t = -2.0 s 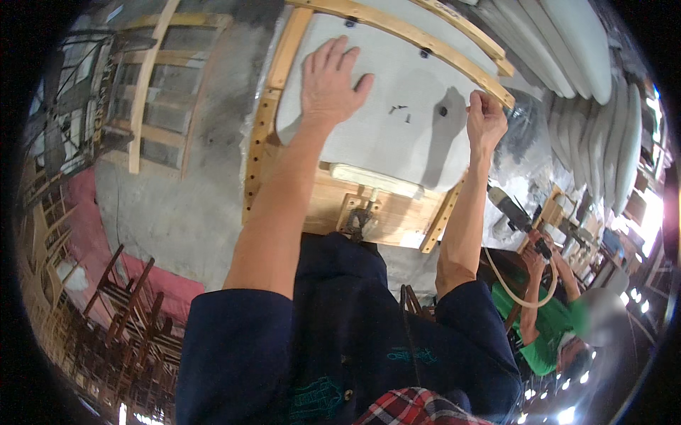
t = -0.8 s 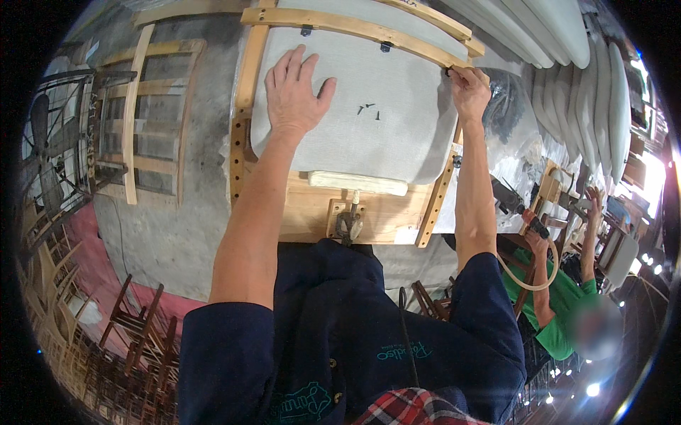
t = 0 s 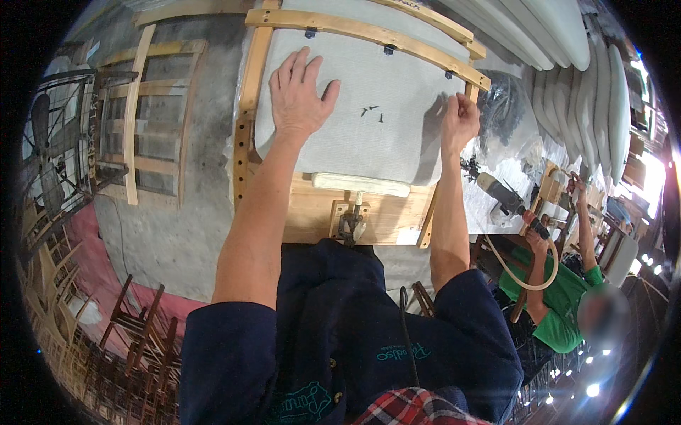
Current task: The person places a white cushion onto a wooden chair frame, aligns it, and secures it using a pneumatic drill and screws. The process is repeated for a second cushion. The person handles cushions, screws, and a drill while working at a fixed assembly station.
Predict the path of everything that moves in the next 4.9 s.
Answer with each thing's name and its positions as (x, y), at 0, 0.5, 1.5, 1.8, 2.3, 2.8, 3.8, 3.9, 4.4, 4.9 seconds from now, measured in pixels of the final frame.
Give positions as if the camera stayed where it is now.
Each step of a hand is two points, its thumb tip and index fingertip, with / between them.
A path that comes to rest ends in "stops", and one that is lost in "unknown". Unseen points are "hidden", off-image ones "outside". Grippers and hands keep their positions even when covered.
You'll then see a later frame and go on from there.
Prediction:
pneumatic drill: (504, 195) (504, 195) (508, 250) (505, 255) (507, 265) (497, 282) (498, 288) (497, 298) (519, 223) (508, 121)
small dark screw: (373, 107) (373, 107) hidden hidden (374, 122) (380, 152) (392, 155) (399, 155) (404, 119) (417, 72)
left hand: (335, 83)/(318, 58) (334, 82)/(316, 58) (367, 101)/(363, 96) (368, 99)/(363, 94) (366, 130)/(369, 120) (366, 153)/(370, 150) (384, 158)/(390, 148) (390, 157)/(395, 148) (396, 107)/(396, 106) (380, 54)/(384, 31)
right hand: (453, 100)/(458, 96) (483, 190)/(490, 196) (509, 225)/(508, 222) (509, 232)/(514, 225) (523, 258)/(525, 242) (511, 273)/(512, 258) (511, 278)/(521, 258) (507, 286)/(529, 265) (516, 193)/(525, 188) (501, 87)/(501, 86)

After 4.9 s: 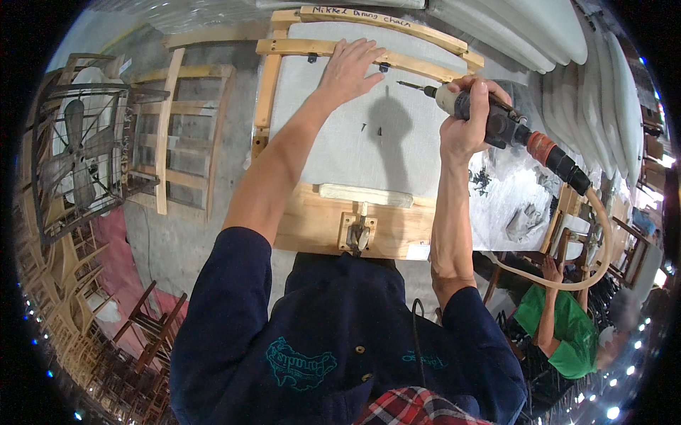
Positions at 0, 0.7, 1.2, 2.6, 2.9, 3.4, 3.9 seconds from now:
pneumatic drill: (494, 119) (475, 84) (470, 77) (475, 88) (468, 84) (460, 79) (455, 75)
small dark screw: (401, 83) (385, 63) (384, 63) (378, 61) stops
right hand: (478, 85)/(481, 84) (453, 52)/(453, 52) (441, 45)/(445, 44) (443, 58)/(455, 53) (432, 56)/(449, 49) (427, 53)/(439, 46) (417, 49)/(434, 40)

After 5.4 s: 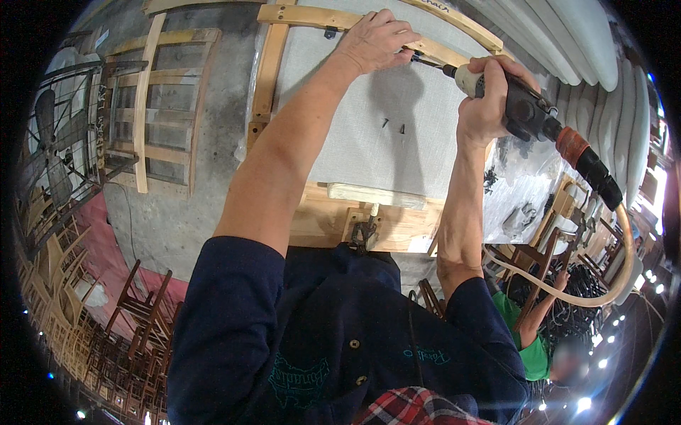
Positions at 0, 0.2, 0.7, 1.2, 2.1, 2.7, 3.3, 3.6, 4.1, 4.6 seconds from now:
pneumatic drill: (520, 107) (519, 107) (511, 96) (512, 85) (505, 78) (505, 75) (504, 74) (503, 74) (506, 75) (506, 90)
right hand: (485, 63)/(499, 62) (483, 62)/(495, 59) (469, 52)/(482, 49) (470, 51)/(451, 49) (457, 49)/(441, 49) (460, 46)/(443, 49) (459, 45)/(444, 49) (460, 43)/(446, 48) (458, 45)/(444, 47) (459, 59)/(451, 49)

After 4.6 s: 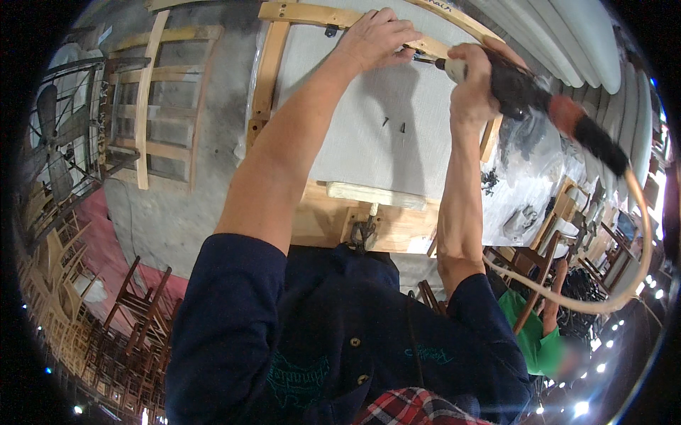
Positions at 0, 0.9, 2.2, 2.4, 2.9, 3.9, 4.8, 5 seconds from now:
pneumatic drill: (509, 89) (519, 262) (540, 261) (541, 265) (563, 207) (558, 157) (563, 135) (568, 150)
small dark screw: (402, 127) hidden (458, 153) (460, 156) (514, 136) (508, 101) (499, 95) (498, 95)
left hand: (407, 52)/(418, 37) (401, 122)/(404, 117) (450, 140)/(453, 135) (452, 145)/(454, 138) (473, 91)/(470, 72) (471, 81)/(478, 67) stops
right hand: (462, 58)/(454, 47) (508, 231)/(522, 221) (546, 247)/(553, 233) (546, 249)/(553, 235) (568, 180)/(570, 171) (551, 121)/(556, 119) (549, 100)/(558, 100) (548, 111)/(556, 109)

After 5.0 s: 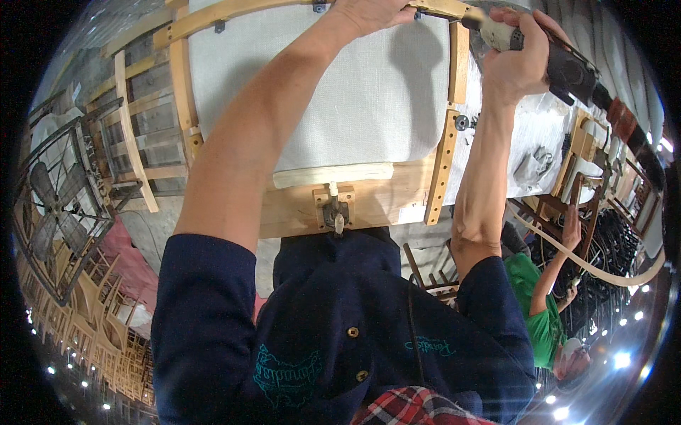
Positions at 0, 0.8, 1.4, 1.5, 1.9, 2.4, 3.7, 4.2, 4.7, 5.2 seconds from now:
pneumatic drill: (561, 68) (550, 69) (539, 39) (539, 37) (538, 33) (536, 30) (530, 28) (528, 29) (527, 27) (525, 47)
right hand: (517, 19)/(525, 14) (513, 23)/(525, 20) (497, 3)/outside (498, 4)/(494, 3) (499, 1)/outside (490, 2)/(476, 4) outside/(471, 4) (471, 2)/(467, 7) (468, 1)/(467, 4) (475, 6)/(473, 3)

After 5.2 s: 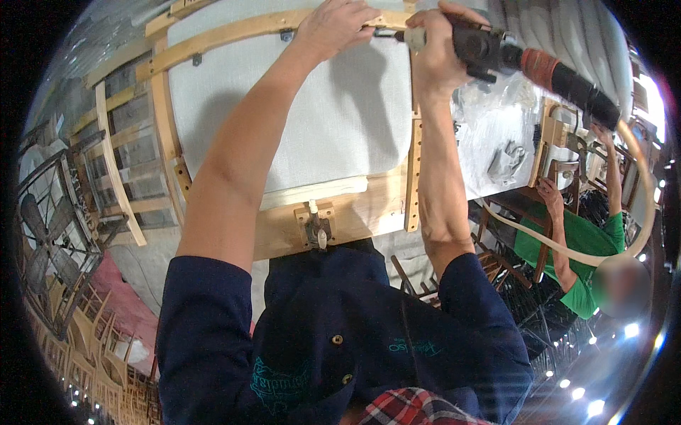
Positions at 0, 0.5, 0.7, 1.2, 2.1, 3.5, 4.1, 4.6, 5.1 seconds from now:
pneumatic drill: (477, 49) (460, 189) (455, 247) (448, 265) (483, 239) (309, 43) (274, 30) (247, 4) outside
small dark screw: hidden (281, 106) (281, 106) (281, 106) (287, 122) (160, 88) (165, 80) (176, 71) (176, 73)
left hand: (367, 32)/(376, 17) (301, 111)/(294, 85) (265, 146)/(258, 128) (284, 111)/(277, 95) (281, 126)/(289, 117) (203, 54)/(191, 35) (208, 51)/(199, 34) stops
right hand: (427, 17)/(425, 15) (407, 132)/(424, 125) (405, 206)/(425, 201) (410, 228)/(433, 223) (467, 206)/(488, 179) (241, 24)/(238, 5) (222, 22)/(221, 4) (197, 20)/(197, 1) (198, 11)/outside

